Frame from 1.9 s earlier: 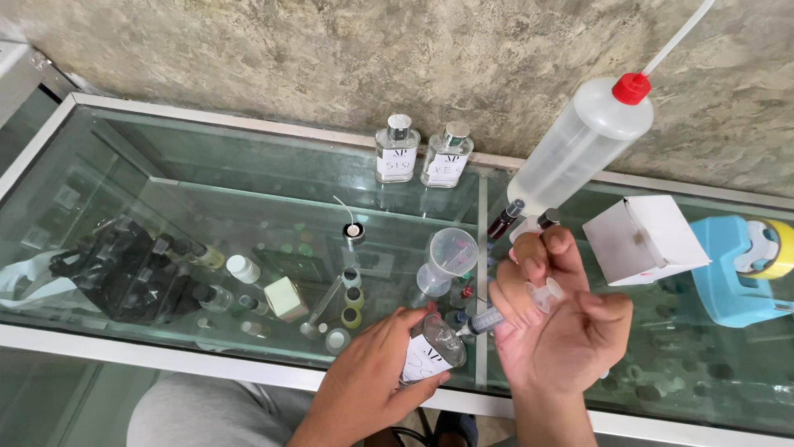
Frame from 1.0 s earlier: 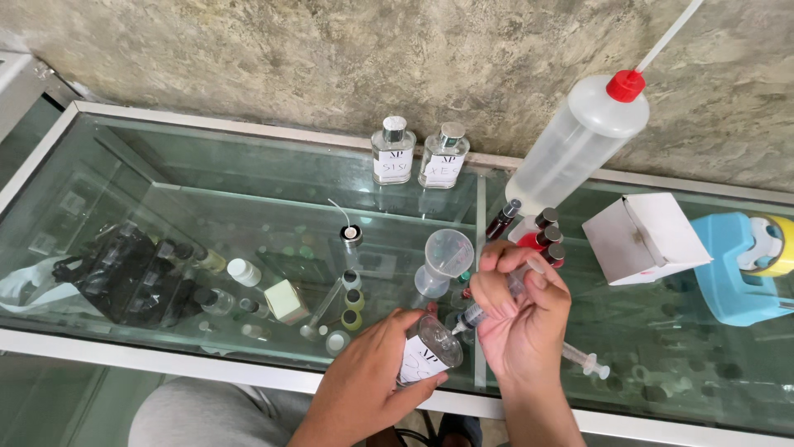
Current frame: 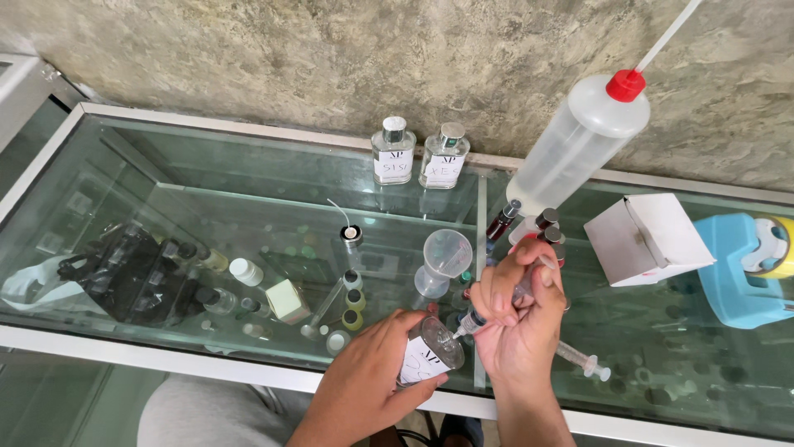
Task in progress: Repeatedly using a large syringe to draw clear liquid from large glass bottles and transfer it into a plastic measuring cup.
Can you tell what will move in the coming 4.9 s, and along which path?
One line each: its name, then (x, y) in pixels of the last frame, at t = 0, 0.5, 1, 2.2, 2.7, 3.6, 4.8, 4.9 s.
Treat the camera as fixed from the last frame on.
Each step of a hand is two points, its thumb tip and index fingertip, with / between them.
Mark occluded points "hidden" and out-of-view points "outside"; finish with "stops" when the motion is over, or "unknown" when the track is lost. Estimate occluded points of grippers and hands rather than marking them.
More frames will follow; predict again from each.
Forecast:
right hand: (542, 268)/(518, 266) (530, 272)/(534, 218) (551, 280)/(570, 256) (549, 275)/(529, 244) (559, 279)/(538, 280) (561, 277)/(543, 280) (570, 277)/(555, 280) (572, 276)/(555, 280)

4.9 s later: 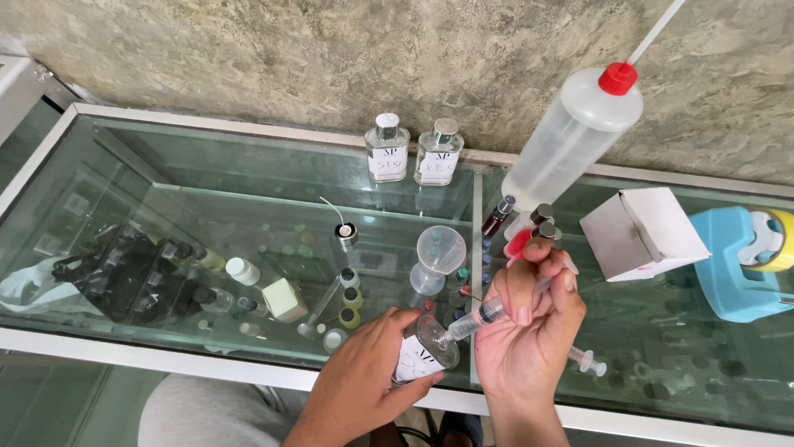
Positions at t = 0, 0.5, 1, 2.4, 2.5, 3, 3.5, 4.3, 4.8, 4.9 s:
glass perfume bottle with white label: (423, 350) (424, 350) (423, 349) (418, 351) (419, 352) (410, 353) (371, 325) (345, 304) (284, 297) (277, 298)
large clear syringe with needle: (504, 303) (507, 301) (510, 300) (519, 308) (523, 310) (582, 302) (581, 344) (477, 336) (421, 325) (397, 337)
left hand: (439, 378)/(420, 313) (439, 378)/(421, 315) (440, 378)/(421, 314) (440, 377)/(420, 314) (440, 377)/(420, 313) (437, 374)/(414, 317) (413, 350)/(386, 300) (385, 339)/(360, 291) (355, 321)/(333, 288) (351, 320)/(330, 287)
right hand: (564, 271)/(547, 275) (568, 271)/(547, 274) (573, 271)/(551, 271) (607, 265)/(569, 280) (612, 261)/(573, 277) (729, 263)/(683, 241) (721, 364)/(682, 348) (545, 384)/(550, 376) (520, 387)/(521, 371) (492, 381)/(489, 380)

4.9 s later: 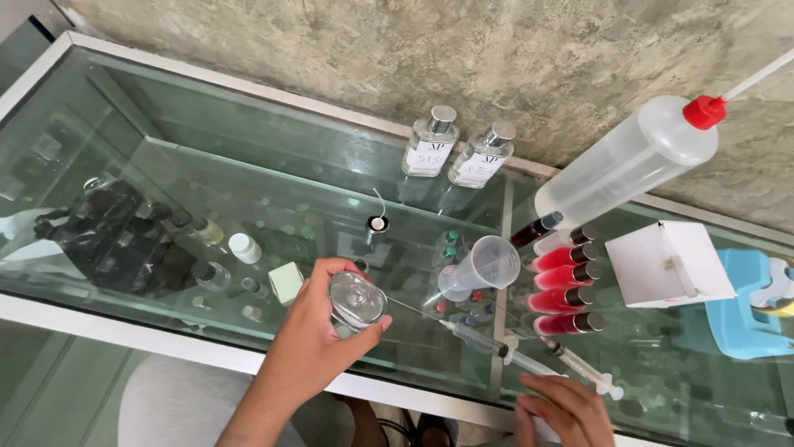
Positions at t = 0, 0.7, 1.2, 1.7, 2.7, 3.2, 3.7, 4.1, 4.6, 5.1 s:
glass perfume bottle with white label: (355, 304) (349, 311) (349, 311) (349, 311) (362, 311) (411, 375) (448, 388) (446, 379) (437, 383) (440, 390)
silver spray cap with dip tube: (377, 225) (377, 225) (354, 209) (432, 367) (481, 358) (447, 372) (475, 390) (471, 377) stops
left hand: (384, 321)/(361, 282) (305, 303)/(326, 266) (364, 225)/(358, 204) (441, 397)/(431, 350) (386, 330)/(369, 284) (440, 397)/(430, 336) (466, 426)/(458, 349) (474, 410)/(453, 345) (460, 417)/(451, 355) (463, 426)/(452, 359)
right hand: (518, 398)/(518, 397) (369, 337)/(383, 289) (404, 375)/(403, 340) (423, 386)/(450, 352) (476, 370)/(485, 344) (462, 393)/(448, 345) (459, 429)/(473, 383) (477, 404)/(461, 385) (476, 399)/(452, 394) (482, 398)/(463, 391)

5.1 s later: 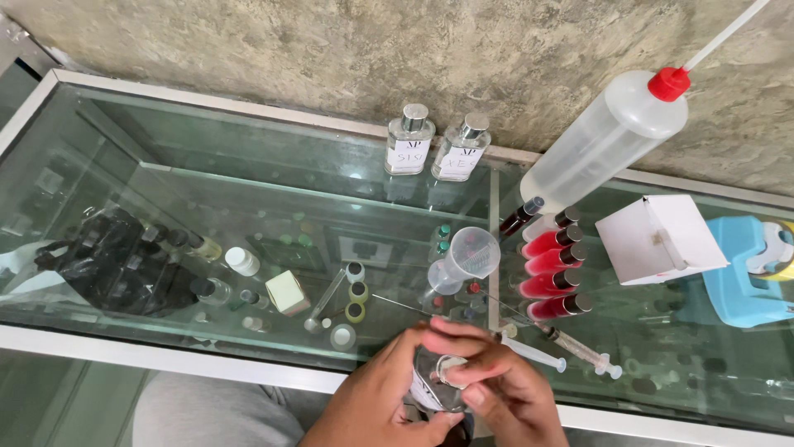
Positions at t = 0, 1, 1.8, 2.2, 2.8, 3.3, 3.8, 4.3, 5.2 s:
glass perfume bottle with white label: (432, 384) (438, 417) outside outside outside (361, 194) (360, 147) (360, 146) (370, 144)
large clear syringe with needle: (502, 340) (502, 340) (502, 340) (502, 340) (502, 340) (502, 340) (538, 433) outside outside
silver spray cap with dip tube: (453, 371) (472, 406) outside outside (568, 446) (360, 158) (360, 114) (361, 114) (367, 111)
left hand: (457, 416)/(445, 352) (479, 419)/(468, 363) outside/(491, 425) outside outside/(506, 437) (378, 211)/(349, 174) (372, 158)/(348, 126) (376, 159)/(350, 125) (474, 300)/(474, 268)
right hand: (467, 388)/(450, 382) (473, 426)/(455, 407) outside outside outside/(546, 441) (516, 378)/(490, 350) outside/(508, 436) outside/(551, 426) outside/(787, 301)

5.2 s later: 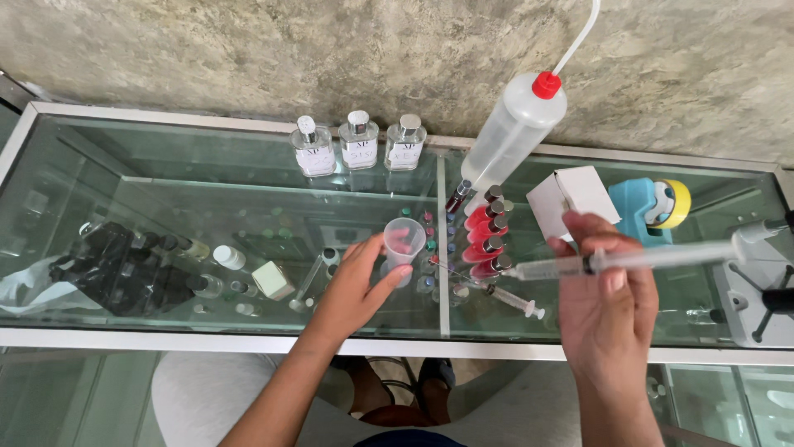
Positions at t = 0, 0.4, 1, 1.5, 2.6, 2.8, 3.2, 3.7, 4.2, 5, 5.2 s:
large clear syringe with needle: (614, 261) (516, 165) (457, 194) (431, 209) stops
clear plastic measuring cup: (401, 248) (388, 325) (397, 307) (398, 298) (403, 297) stops
left hand: (406, 269)/(408, 244) (390, 346)/(395, 312) (396, 329)/(405, 295) (399, 315)/(406, 285) (410, 324)/(404, 287) (410, 329)/(404, 288) (411, 334)/(402, 296) (415, 330)/(396, 300) stops
right hand: (612, 270)/(585, 247) (560, 147)/(530, 152) (517, 137)/(464, 205) (462, 150)/(424, 212) (459, 155)/(430, 211) (459, 156)/(431, 211) (458, 158)/(433, 211) (455, 160)/(432, 210) stops

